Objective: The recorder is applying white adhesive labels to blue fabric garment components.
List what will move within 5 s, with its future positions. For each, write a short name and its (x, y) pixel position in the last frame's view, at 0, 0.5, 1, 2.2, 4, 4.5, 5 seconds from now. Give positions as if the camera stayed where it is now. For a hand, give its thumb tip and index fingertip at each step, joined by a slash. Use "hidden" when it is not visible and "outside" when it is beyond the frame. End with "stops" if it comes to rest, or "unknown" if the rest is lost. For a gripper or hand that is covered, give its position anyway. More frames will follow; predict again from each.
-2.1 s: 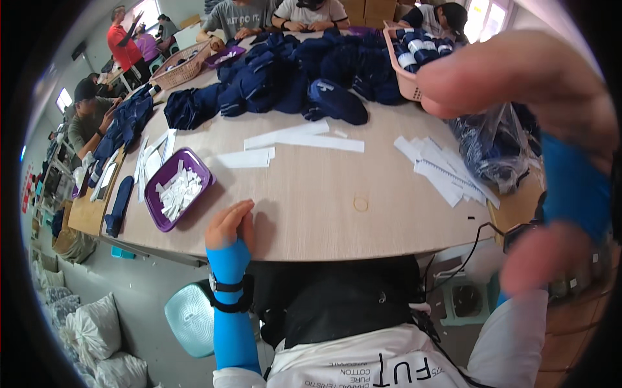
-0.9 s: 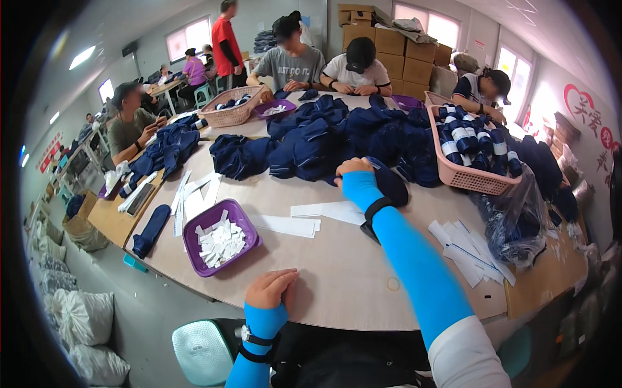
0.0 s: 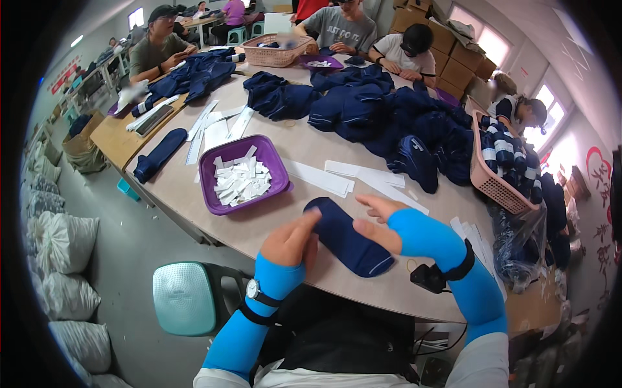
left hand: (310, 242)/(319, 219) (329, 250)/(330, 218) (324, 249)/(319, 216) (335, 230)/(323, 199) (317, 210)/(326, 202) (323, 213)/(330, 199) (336, 229)/(333, 203)
right hand: (359, 224)/(362, 196) (386, 291)/(386, 274) (380, 157)/(382, 145) (366, 269)/(356, 241) (373, 276)/(369, 273) (376, 274)/(371, 274) (370, 280)/(366, 276)

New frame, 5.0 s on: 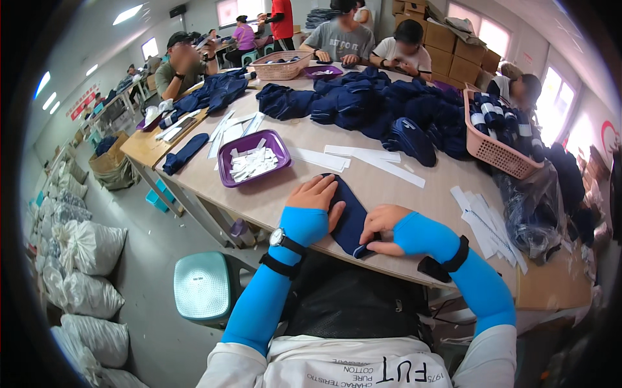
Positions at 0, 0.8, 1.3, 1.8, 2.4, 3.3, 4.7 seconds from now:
navy blue sock: (349, 217) (355, 218) (335, 215) (341, 186) (344, 211) (341, 195) (343, 202)
left hand: (338, 204)/(334, 181) (340, 204)/(333, 178) (320, 191)/(317, 175) (331, 148)/(324, 136) (334, 218)/(335, 203) (359, 234)/(370, 211) (344, 222)/(348, 193)
right hand: (371, 248)/(367, 245) (385, 228)/(370, 221) (382, 197)/(374, 193) (380, 194)/(372, 190) (381, 192)/(373, 189) (384, 196)/(376, 191) (372, 192)/(365, 189)

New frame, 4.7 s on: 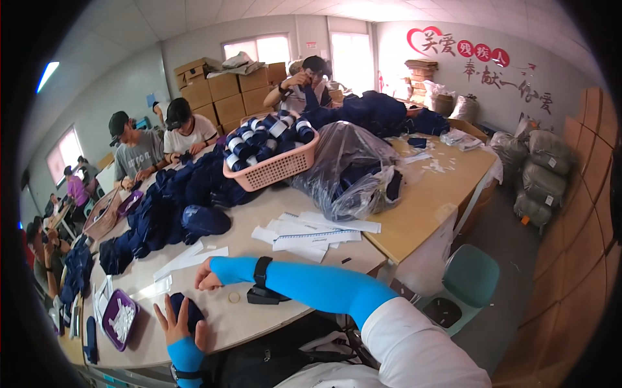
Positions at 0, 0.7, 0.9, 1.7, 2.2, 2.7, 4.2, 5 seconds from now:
left hand: (200, 325)/(184, 303) (200, 327)/(186, 308) (204, 326)/(189, 306) (204, 322)/(190, 303) (203, 327)/(189, 309) (207, 323)/(191, 306) stops
right hand: (200, 288)/(197, 288) (203, 291)/(198, 290) (206, 291)/(203, 289) (208, 283)/(202, 281) (247, 207)/(244, 195) (350, 190)/(371, 178) (368, 188)/(361, 171) (351, 193)/(363, 168)

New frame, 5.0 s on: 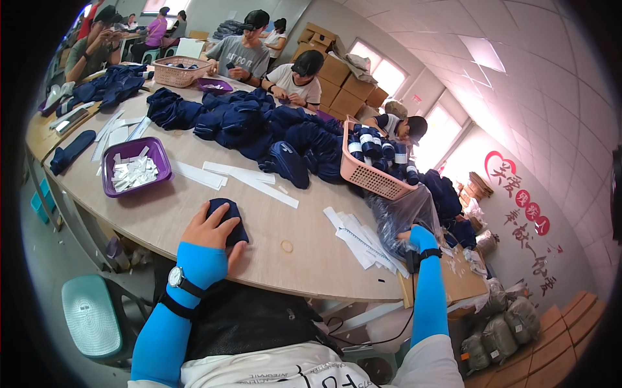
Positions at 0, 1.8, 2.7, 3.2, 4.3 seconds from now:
navy blue sock: (227, 221) (229, 222) (229, 224) (232, 222) (221, 240)
navy eye mask with black strap: hidden hidden (241, 177) (243, 182) (220, 168)
stack of navy eye masks: hidden (352, 109) (288, 180) (308, 189) (308, 189)
left hand: (238, 244)/(235, 220) (241, 244)/(237, 220) (241, 245)/(237, 221) (243, 239)/(232, 204) (179, 226)/(177, 214)
right hand: (395, 239)/(411, 228) (348, 128)/(367, 114) (264, 169)/(247, 155) (245, 181)/(243, 171) (243, 130)/(235, 134)

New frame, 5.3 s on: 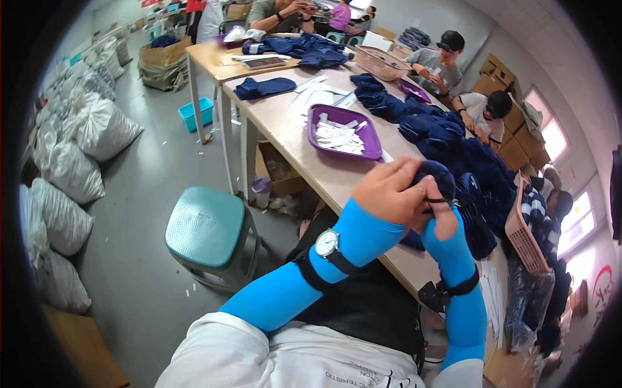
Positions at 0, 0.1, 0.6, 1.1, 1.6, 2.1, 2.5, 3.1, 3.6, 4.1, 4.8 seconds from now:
navy blue sock: (412, 241) (412, 241) (412, 241) (412, 241) (412, 241) (412, 241) (412, 224) (430, 280) (456, 217) (399, 239) (397, 240)
navy eye mask with black strap: (434, 184) (439, 186) (435, 185) (419, 181) (423, 176) (431, 187) (384, 216) (395, 228) (401, 234) (405, 208) (407, 208)
left hand: (417, 199)/(430, 178) (421, 200)/(431, 177) (414, 200)/(419, 188) (403, 201)/(419, 191) (412, 209)/(428, 198) (412, 208)/(431, 204) (363, 220)/(371, 221) (376, 228)/(391, 228) (382, 245)/(385, 240) (374, 242)/(392, 225) (382, 269)/(390, 255)
right hand: (432, 180)/(413, 188) (437, 183)/(417, 190) (429, 195)/(414, 178) (429, 189)/(403, 183) (438, 175)/(412, 190) (445, 202)/(429, 189) (405, 259)/(414, 232) (419, 306)/(432, 294) (465, 223)/(471, 215) (399, 268)/(400, 258) (391, 285)/(398, 262)

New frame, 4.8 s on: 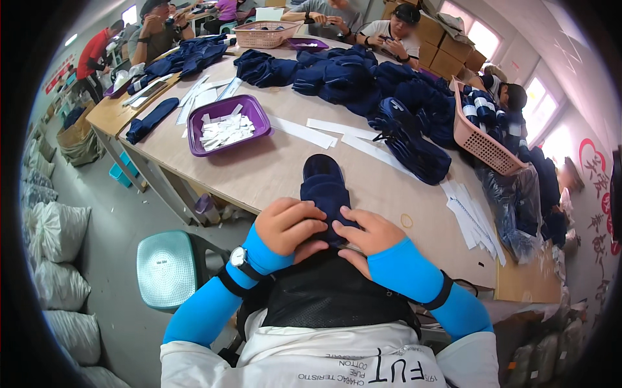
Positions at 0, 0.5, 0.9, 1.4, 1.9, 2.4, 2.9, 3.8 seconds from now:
navy blue sock: (326, 206) (330, 205) (334, 208) (353, 210) (357, 221) (373, 232) (367, 217) (366, 208)
navy eye mask with black strap: (322, 168) (327, 167) (334, 169) (357, 183) (363, 198) (374, 207) (370, 205) (365, 202)
left hand: (323, 243)/(322, 225) (317, 239)/(324, 228) (326, 245)/(331, 234) (344, 230)/(348, 223) (345, 256)/(360, 237) (352, 242)/(363, 229) (359, 211)/(362, 208) (361, 212)/(363, 202)
right hand: (343, 254)/(338, 228) (347, 250)/(346, 225) (350, 251)/(351, 225) (361, 239)/(364, 230) (366, 227)/(373, 237) (370, 251)/(381, 237) (369, 211)/(375, 218) (374, 199)/(375, 203)

